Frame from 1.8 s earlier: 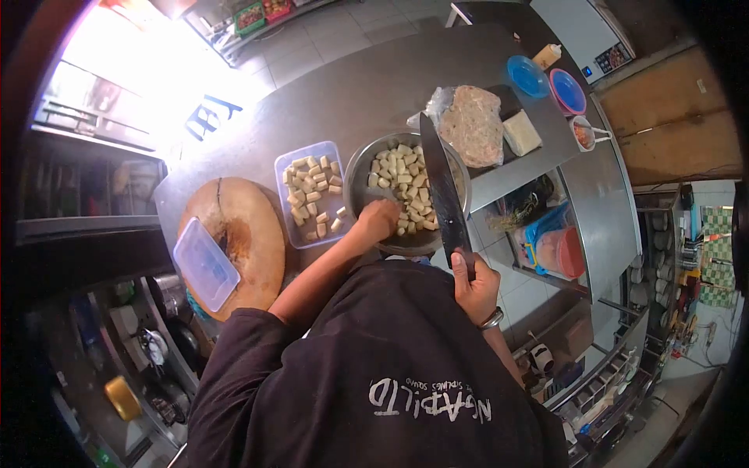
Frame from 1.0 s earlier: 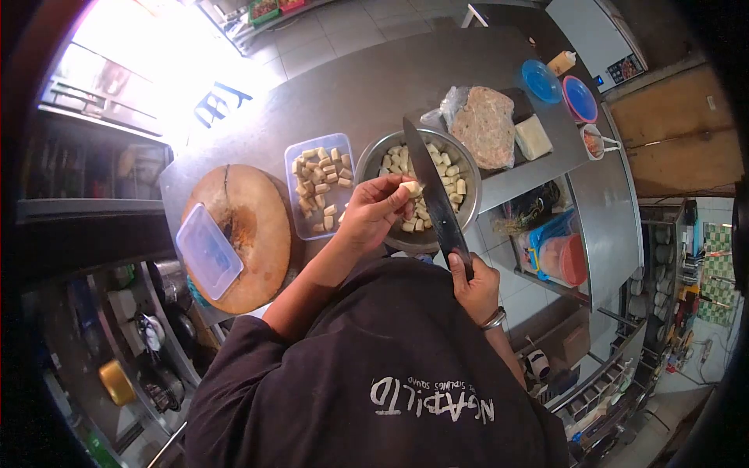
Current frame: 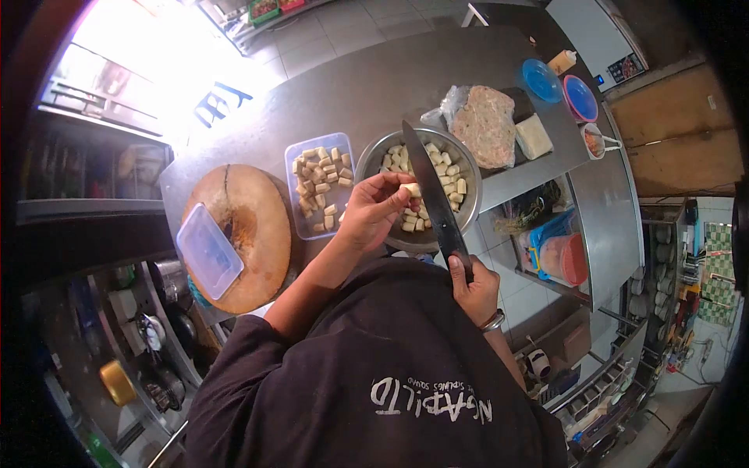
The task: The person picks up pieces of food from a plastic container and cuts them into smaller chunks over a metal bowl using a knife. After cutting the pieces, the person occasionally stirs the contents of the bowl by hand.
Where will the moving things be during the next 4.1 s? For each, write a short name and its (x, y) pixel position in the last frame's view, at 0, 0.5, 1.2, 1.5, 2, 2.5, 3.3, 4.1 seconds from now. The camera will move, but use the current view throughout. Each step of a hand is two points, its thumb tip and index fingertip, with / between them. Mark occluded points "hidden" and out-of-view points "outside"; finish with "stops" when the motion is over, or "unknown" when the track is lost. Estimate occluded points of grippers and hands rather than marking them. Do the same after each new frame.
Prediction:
pale food chunk: (411, 190) (425, 219) hidden hidden hidden hidden hidden hidden
pale food chunk: hidden hidden hidden hidden (406, 185) (425, 212) (410, 190) hidden
left hand: (405, 188)/(410, 176) (424, 219)/(429, 210) (407, 214)/(413, 207) (406, 211)/(410, 202) (400, 186)/(405, 175) (420, 206)/(426, 203) (403, 191)/(410, 181) (385, 209)/(381, 198)

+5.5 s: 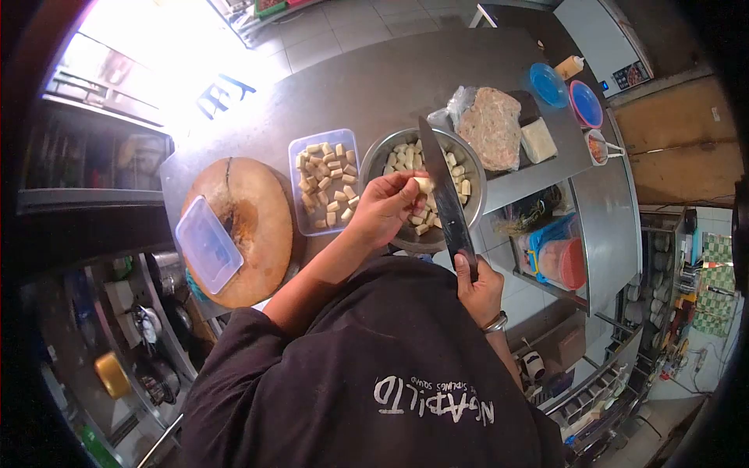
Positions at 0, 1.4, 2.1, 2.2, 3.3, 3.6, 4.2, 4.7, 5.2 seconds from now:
large black knife: (447, 199) (431, 203) (454, 197) (459, 199) (440, 199) (438, 199) (453, 196) (449, 200) (442, 201)
pale food chunk: (423, 184) (420, 214) hidden hidden hidden hidden hidden hidden hidden
pale food chunk: hidden hidden hidden hidden (402, 168) (409, 173) (442, 202) (416, 184) (425, 204)
left hand: (413, 178)/(426, 173) (418, 209)/(421, 202) (425, 228)/(422, 220) (427, 227)/(422, 221) (392, 166)/(403, 155) (398, 170)/(413, 163) (422, 195)/(431, 183) (410, 180)/(415, 169) (420, 202)/(427, 192)

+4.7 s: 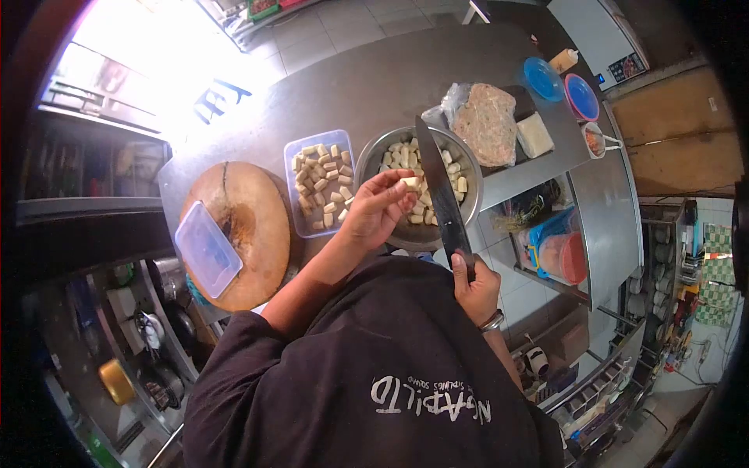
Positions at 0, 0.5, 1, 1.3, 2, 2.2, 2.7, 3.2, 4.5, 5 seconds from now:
large black knife: (444, 198) (437, 199) (445, 198) (446, 195) (507, 212) (494, 205) (550, 203) (502, 208) (435, 203) (434, 204)
pale food chunk: (410, 183) (419, 203) (353, 180) hidden hidden hidden hidden hidden hidden hidden
pale food chunk: hidden hidden hidden hidden hidden hidden (407, 197) (409, 189) (410, 188) (427, 216)
left hand: (403, 179)/(409, 168) (414, 201)/(421, 190) (356, 178)/(353, 167) (383, 199)/(382, 187) (419, 221)/(428, 212) (420, 221)/(429, 209) (407, 200)/(411, 188) (411, 193)/(415, 178) (402, 183)/(416, 177) (429, 211)/(427, 220)
right hand: (456, 254)/(459, 257) (452, 255)/(457, 258) (455, 253)/(458, 256) (455, 252)/(458, 252) (502, 219)/(493, 234) (489, 224)/(481, 238) (539, 221)/(534, 225) (494, 238)/(508, 226) (453, 262)/(463, 264) (452, 261)/(462, 264)

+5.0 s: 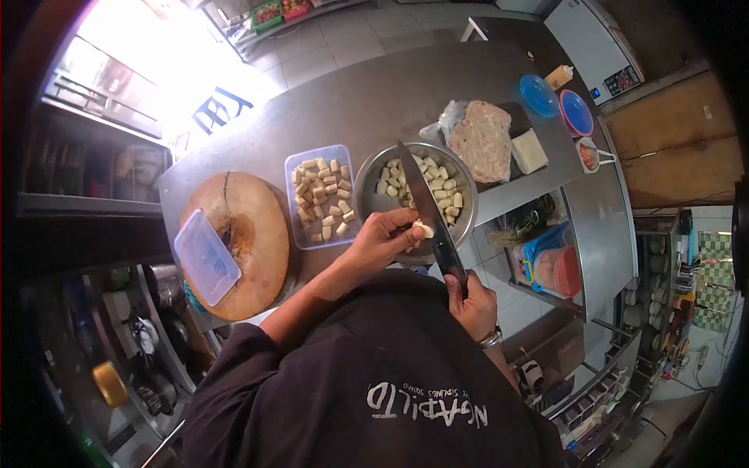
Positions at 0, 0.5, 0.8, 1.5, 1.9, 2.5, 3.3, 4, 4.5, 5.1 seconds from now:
large black knife: (431, 219) (436, 217) (434, 219) (460, 215) (469, 211) (448, 217) (436, 220) (436, 221) (429, 220) (455, 211)
pale food chunk: (424, 229) (410, 205) (415, 214) hidden hidden hidden hidden hidden hidden hidden
pale food chunk: hidden hidden hidden hidden hidden (408, 201) (425, 222) (411, 200) (423, 232) hidden
left hand: (426, 225)/(423, 233) (399, 201)/(408, 190) (405, 208)/(413, 201) (333, 201)/(325, 196) (422, 217)/(430, 206) (408, 201)/(414, 194) (423, 224)/(426, 217) (403, 201)/(409, 187) (423, 234)/(423, 221) (384, 217)/(385, 206)
right hand: (448, 274)/(457, 277) (448, 274)/(457, 275) (447, 275)/(456, 276) (457, 272)/(463, 275) (464, 271)/(468, 274) (455, 271)/(461, 274) (449, 273)/(457, 275) (448, 275)/(456, 276) (446, 274)/(455, 278) (459, 266)/(463, 269)

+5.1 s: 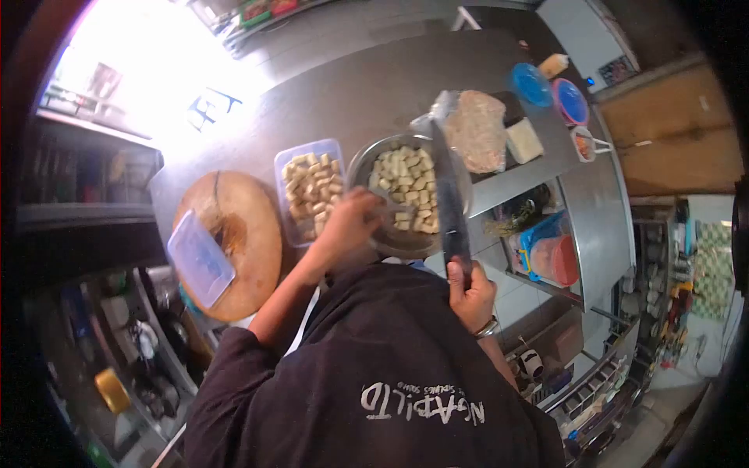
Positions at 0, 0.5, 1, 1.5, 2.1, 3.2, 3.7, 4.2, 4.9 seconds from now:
large black knife: (449, 204) (450, 205) (429, 208) (424, 212) (446, 206) (445, 207) (454, 206) (444, 210) (428, 213)
pale food chunk: hidden hidden (392, 194) (396, 192) (415, 209) (346, 194) hidden hidden hidden
pale food chunk: hidden hidden hidden hidden hidden hidden hidden (391, 193) (412, 215)
left hand: (377, 212)/(378, 200) (409, 219)/(409, 219) (383, 185)/(397, 182) (382, 182)/(399, 188) (406, 203)/(417, 201) (344, 191)/(345, 183) (402, 220)/(407, 212) (395, 191)/(402, 182) (411, 211)/(416, 207)
right hand: (455, 261)/(459, 262) (456, 266)/(460, 266) (442, 265)/(451, 266) (441, 268)/(451, 269) (450, 266)/(457, 266) (450, 265)/(455, 268) (455, 266)/(460, 267) (450, 265)/(456, 267) (443, 268)/(453, 272)

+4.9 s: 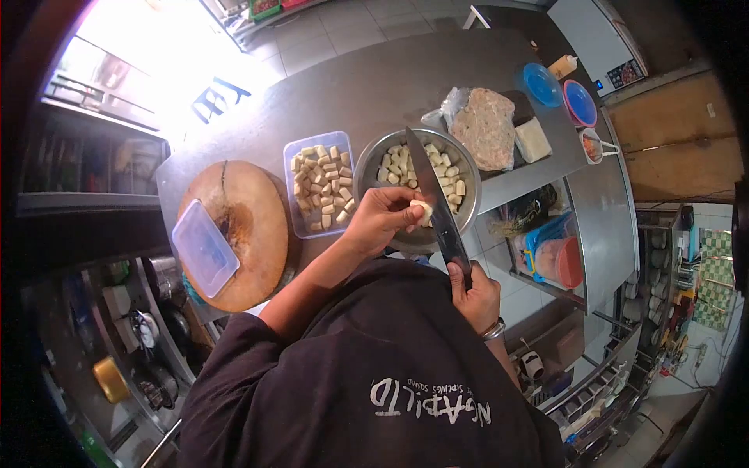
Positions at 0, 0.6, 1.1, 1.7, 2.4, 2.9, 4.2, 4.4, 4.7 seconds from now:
large black knife: (437, 207) (447, 205) (435, 208) (457, 199) (474, 203) (440, 205) stops
pale food chunk: (421, 208) (413, 192) (419, 206) (359, 189) hidden hidden hidden hidden hidden
pale food chunk: hidden hidden hidden hidden hidden (402, 179) (408, 180) (412, 185) (421, 202)
left hand: (421, 205)/(426, 201) (401, 185)/(410, 178) (413, 203)/(420, 195) (358, 187)/(358, 180) (424, 193)/(426, 185) (398, 178)/(407, 167) (402, 179)/(406, 167) (403, 185)/(408, 172) (413, 203)/(418, 190)
right hand: (451, 263)/(461, 267) (455, 262)/(463, 265) (450, 264)/(459, 267) (459, 258)/(464, 260) (468, 261)/(472, 264) (451, 262)/(461, 267) stops

